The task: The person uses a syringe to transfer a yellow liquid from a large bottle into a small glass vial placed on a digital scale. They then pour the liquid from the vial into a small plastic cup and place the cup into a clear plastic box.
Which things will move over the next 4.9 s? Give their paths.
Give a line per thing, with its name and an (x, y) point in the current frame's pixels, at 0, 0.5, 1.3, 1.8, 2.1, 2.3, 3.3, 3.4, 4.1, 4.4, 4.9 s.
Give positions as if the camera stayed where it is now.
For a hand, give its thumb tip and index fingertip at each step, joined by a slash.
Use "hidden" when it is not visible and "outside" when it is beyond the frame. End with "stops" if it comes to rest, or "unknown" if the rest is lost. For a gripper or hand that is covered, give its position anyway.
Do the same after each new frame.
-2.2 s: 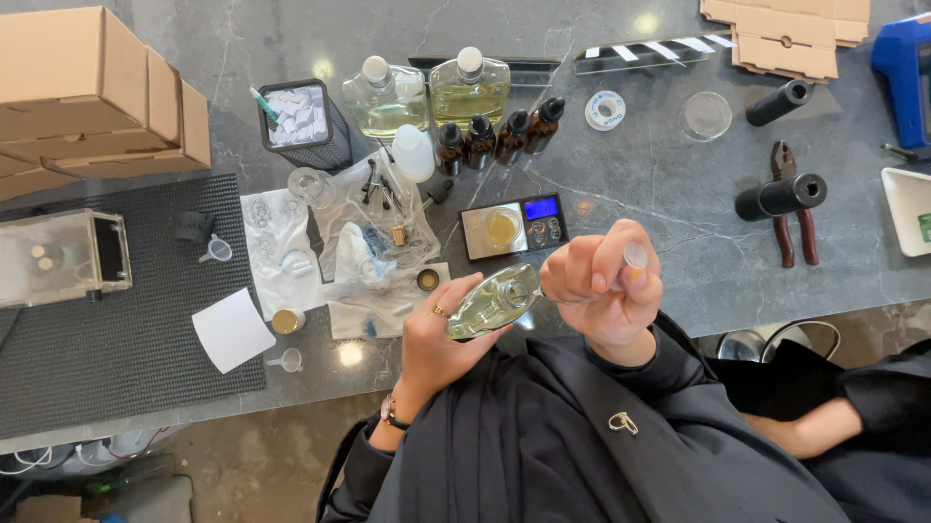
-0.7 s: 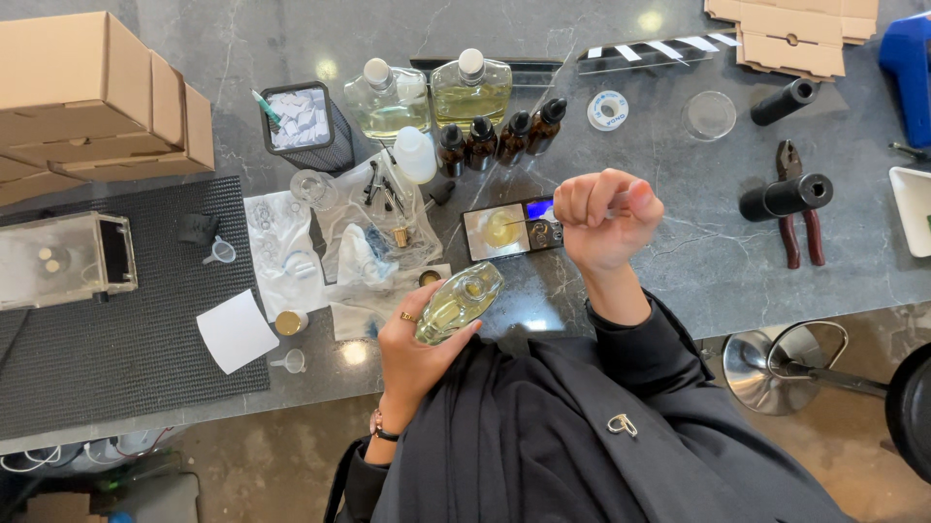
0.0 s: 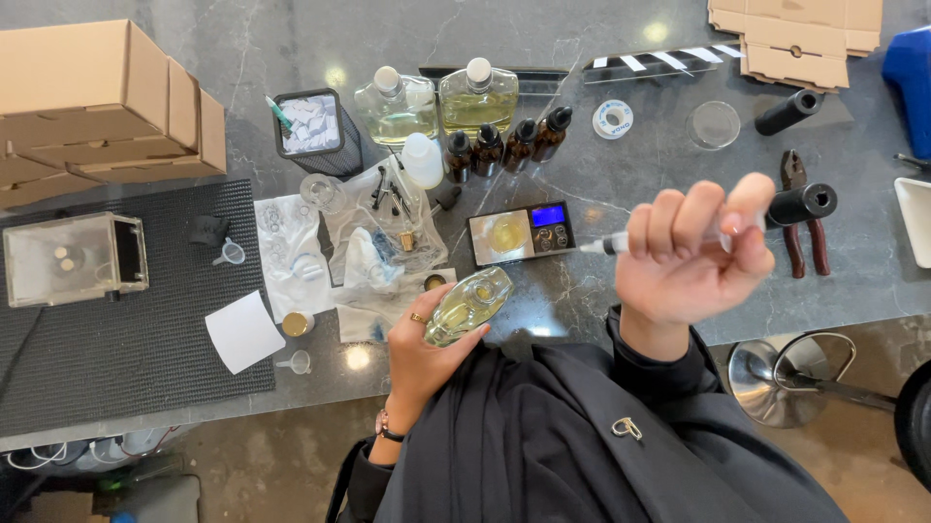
clear glass bottle of yellow liquid: (468, 305) (487, 315) (489, 315) (484, 316) (481, 315) (482, 316) (490, 322) stops
plastic syringe with needle: (672, 235) (604, 285) (672, 274) (612, 213) (593, 215) (595, 215) (569, 287) (578, 286) (675, 231) (614, 209) (599, 210)
left hand: (481, 325)/(452, 287) (503, 333)/(477, 294) (502, 337)/(477, 293) (499, 333)/(474, 296) (495, 332)/(471, 295) (496, 332)/(471, 296) (510, 341)/(486, 302) (510, 342)/(488, 303) (504, 341)/(478, 298) stops
right hand: (752, 228)/(721, 235) (654, 279)/(623, 296) (768, 278)/(699, 287) (694, 201)/(625, 231) (629, 184)/(601, 225) (643, 184)/(611, 208) (592, 282)/(564, 299) (605, 280)/(573, 295) (802, 256)/(692, 255) (698, 197)/(624, 228) (632, 179)/(607, 218)

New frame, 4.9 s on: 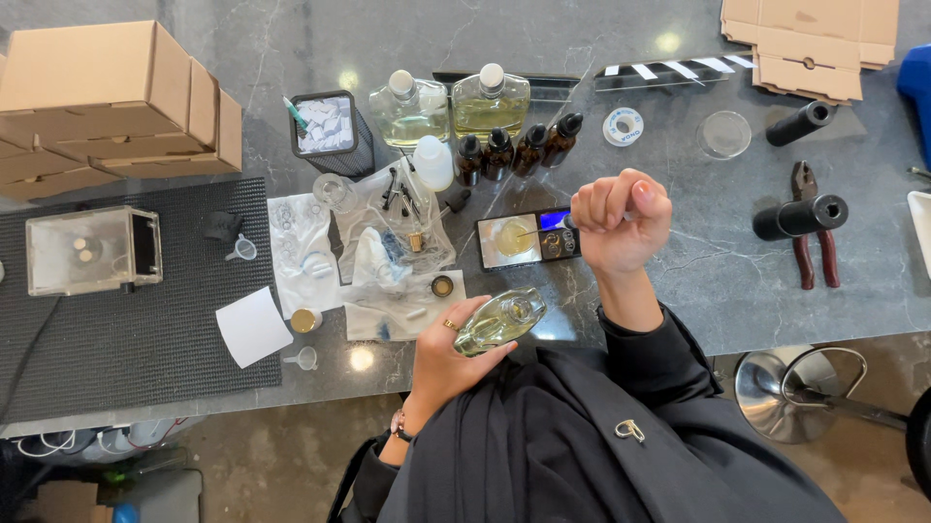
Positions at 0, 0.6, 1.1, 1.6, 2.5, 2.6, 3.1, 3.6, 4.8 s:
plastic syringe with needle: (611, 214) (691, 266) (643, 284) (608, 297) (705, 245) (674, 232) (615, 214) (647, 203) (645, 280)
left hand: (512, 341)/(490, 302) (509, 340)/(484, 296) (515, 342)/(494, 304) (530, 344)/(512, 306) (513, 341)/(489, 296) (515, 342)/(491, 296) (516, 341)/(494, 300) (513, 339)/(490, 300) (525, 345)/(506, 304)
right hand: (645, 184)/(618, 222) (775, 255)/(736, 269) (705, 278)/(674, 292) (640, 298)/(605, 316) (845, 277)/(726, 265) (775, 235)/(690, 256) (663, 184)/(627, 221) (708, 192)/(686, 186) (717, 263)/(669, 284)

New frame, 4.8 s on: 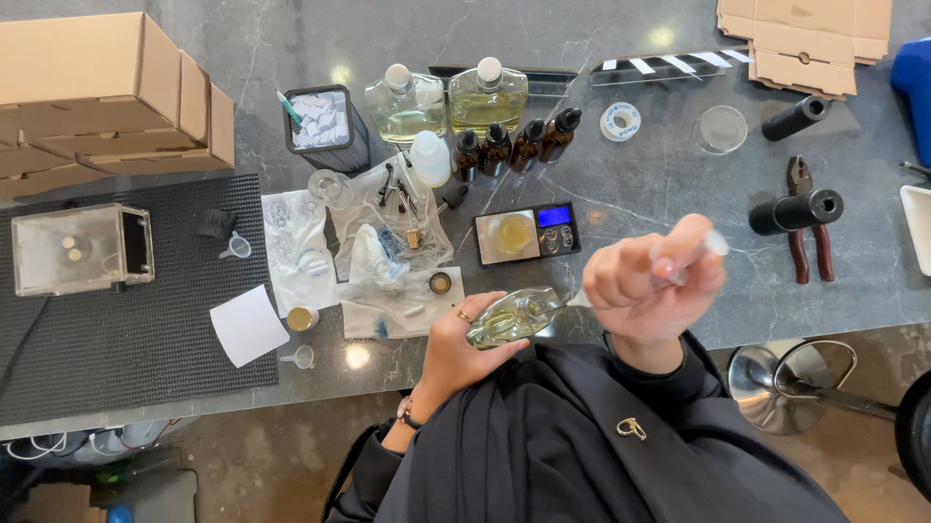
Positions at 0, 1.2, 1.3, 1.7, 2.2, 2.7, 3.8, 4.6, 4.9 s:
plastic syringe with needle: (646, 272) (610, 216) (612, 215) (634, 189) (648, 182) (613, 192) (620, 183) (631, 175) (625, 180)
left hand: (524, 339)/(504, 297) (532, 329)/(518, 285) (531, 330)/(518, 284) (530, 330)/(517, 283) (519, 342)/(494, 266) (502, 347)/(479, 275) (447, 316)/(425, 271) (446, 302)/(439, 276) (441, 302)/(437, 268)
right hand: (718, 254)/(670, 275) (646, 189)/(620, 233) (648, 186)/(620, 228) (679, 174)/(657, 183) (718, 167)/(668, 161) (662, 158)/(625, 178) (678, 151)/(630, 169) (684, 146)/(645, 154) (702, 160)/(631, 163)

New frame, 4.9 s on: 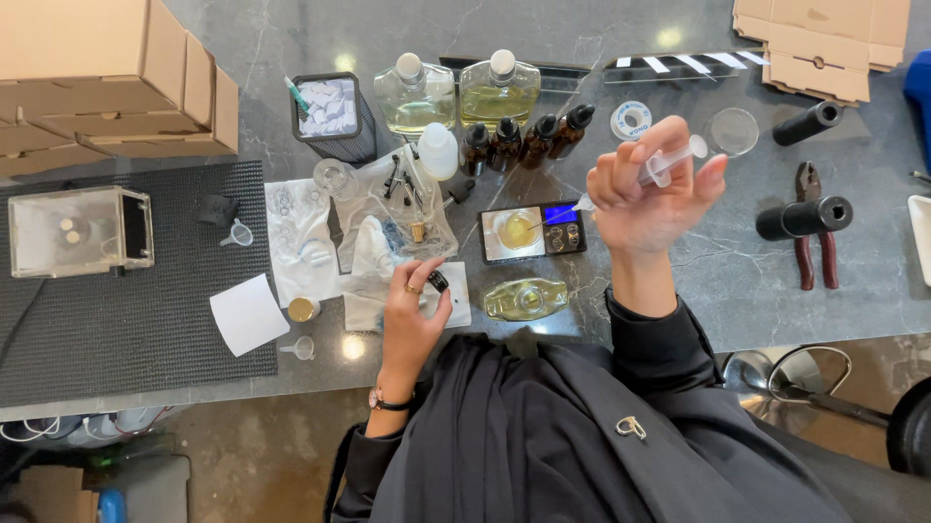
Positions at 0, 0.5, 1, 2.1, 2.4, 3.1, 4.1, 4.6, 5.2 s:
clear glass bottle of yellow liquid: (525, 299) (525, 299) (525, 299) (535, 303) (556, 304) (649, 138) (586, 93) stops
plastic syringe with needle: (640, 177) (641, 191) (664, 293) hidden hidden hidden hidden hidden hidden
black bottle cap: (438, 280) (500, 295) (533, 301) (534, 299) (551, 300) (677, 122) (608, 71) (608, 67) (602, 63)
left hand: (445, 295)/(442, 261) (510, 311)/(498, 286) (536, 316)/(540, 290) (532, 339)/(542, 283) (531, 328)/(557, 267) (529, 265)/(541, 218) (475, 310)/(475, 285) (476, 311)/(476, 286) (482, 316)/(481, 292)
right hand: (721, 159)/(647, 160) (700, 173)/(664, 174) (612, 307)/(615, 289) (526, 319)/(535, 287) (550, 319)/(558, 282) (643, 160)/(679, 116) (597, 113)/(611, 64) (597, 110)/(607, 81) (638, 94)/(636, 52)

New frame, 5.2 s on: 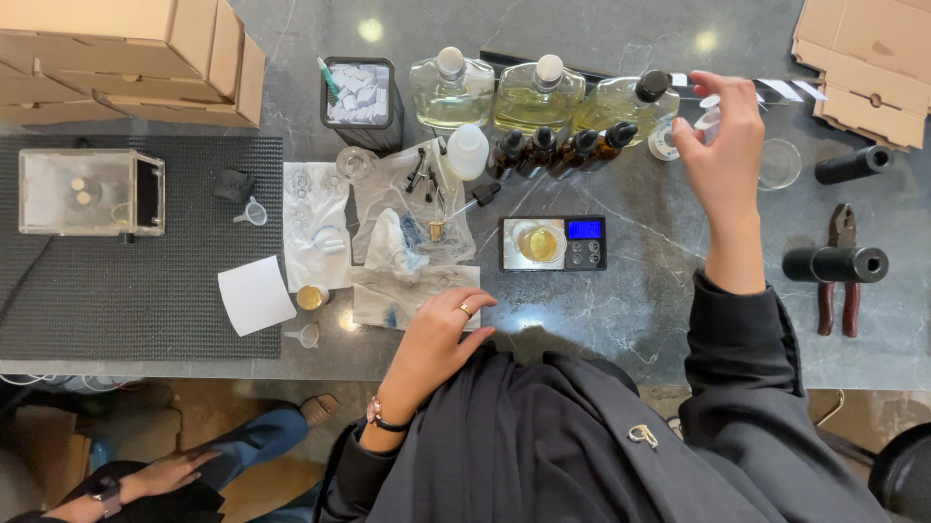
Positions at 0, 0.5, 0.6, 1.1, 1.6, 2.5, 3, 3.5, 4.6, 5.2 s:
plastic syringe with needle: hidden (774, 216) (796, 245) (712, 292) (601, 223) (643, 208) (643, 200) stops
small white stir bar: (424, 306) (424, 306) (424, 306) (424, 306) (424, 306) (424, 306) (424, 306) (424, 306) (479, 303) (564, 304)
left hand: (490, 329)/(492, 305) (502, 299)/(499, 278) (507, 292)/(504, 271) (573, 315)/(563, 270) (529, 219)/(527, 222) (393, 262)/(388, 241) (282, 296)/(265, 286) (296, 280)/(294, 278) (492, 305)/(492, 295) (564, 300)/(561, 299)
right hand: (682, 122)/(687, 78) (804, 199)/(771, 204) (837, 234)/(807, 237) (782, 292)/(741, 299) (649, 226)/(647, 202) (680, 211)/(679, 202) (691, 214)/(696, 200) (727, 217)/(728, 205) (551, 293)/(549, 278) (560, 310)/(565, 299)

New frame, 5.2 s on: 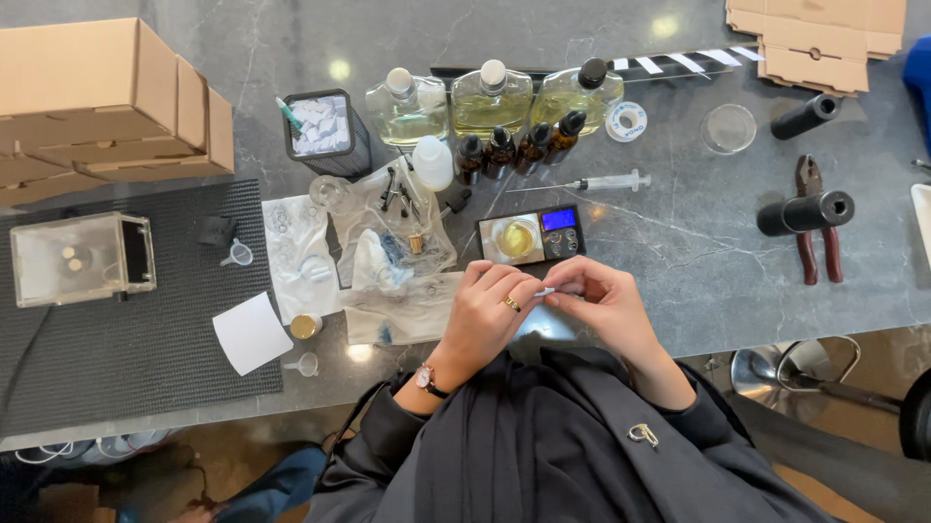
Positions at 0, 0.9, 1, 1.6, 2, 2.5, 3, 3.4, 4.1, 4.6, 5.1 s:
small glass beaker: (514, 240) (513, 239) (513, 239) (516, 240) (516, 236) (518, 237) (508, 248) (488, 269) (252, 320) (40, 300) (19, 252)
small white stir bar: (544, 292) hidden hidden (516, 239) (514, 236) (516, 237) (505, 249) (483, 276) (251, 330) (43, 313) (22, 261)
left hand: (543, 289)/(540, 288) (531, 261)/(512, 219) (532, 261)/(512, 219) (534, 258)/(513, 219) (531, 254)/(510, 218) (533, 254)/(513, 218) (523, 266)/(500, 230) (502, 289)/(478, 251) (276, 337)/(225, 307) (73, 322)/(12, 282) (37, 265)/(2, 229)
right hand: (543, 299)/(546, 287) (542, 237)/(539, 234) (540, 237)/(537, 234) (571, 224)/(565, 224) (576, 254)/(575, 235) (579, 258)/(573, 239) (576, 265)/(575, 234) (500, 292)/(505, 245) (284, 331)/(248, 298) (71, 316)/(24, 281) (134, 290)/(117, 269)

